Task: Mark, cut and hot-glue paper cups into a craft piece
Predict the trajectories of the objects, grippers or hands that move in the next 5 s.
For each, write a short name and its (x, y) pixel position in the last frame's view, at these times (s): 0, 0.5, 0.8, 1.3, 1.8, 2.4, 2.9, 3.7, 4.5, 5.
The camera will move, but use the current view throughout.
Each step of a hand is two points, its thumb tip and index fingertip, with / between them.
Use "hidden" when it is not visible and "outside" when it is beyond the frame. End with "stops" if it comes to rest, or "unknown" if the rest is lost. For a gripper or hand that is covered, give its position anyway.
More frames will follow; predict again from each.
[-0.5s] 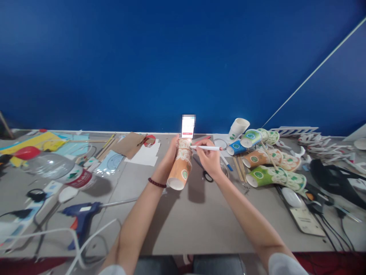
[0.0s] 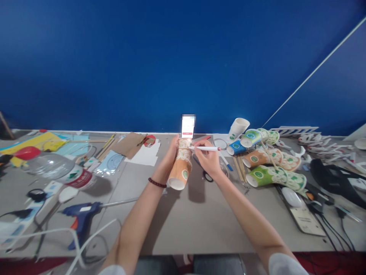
left hand: (180, 133)/(190, 141) (183, 134)/(191, 142) (185, 135)/(195, 141) (186, 137)/(197, 141) (186, 137)/(197, 142) (187, 137)/(197, 142) (187, 137)/(197, 142) (188, 138)/(198, 141) (186, 137)/(194, 143) (186, 138)/(193, 145)
right hand: (196, 148)/(195, 149) (198, 144)/(199, 145) (200, 143)/(200, 143) (199, 143)/(199, 143) (199, 144)/(200, 144) (199, 145)/(200, 145) (201, 143)/(201, 144) (202, 142)/(202, 143) (199, 144)/(200, 144) (197, 146)/(197, 145)

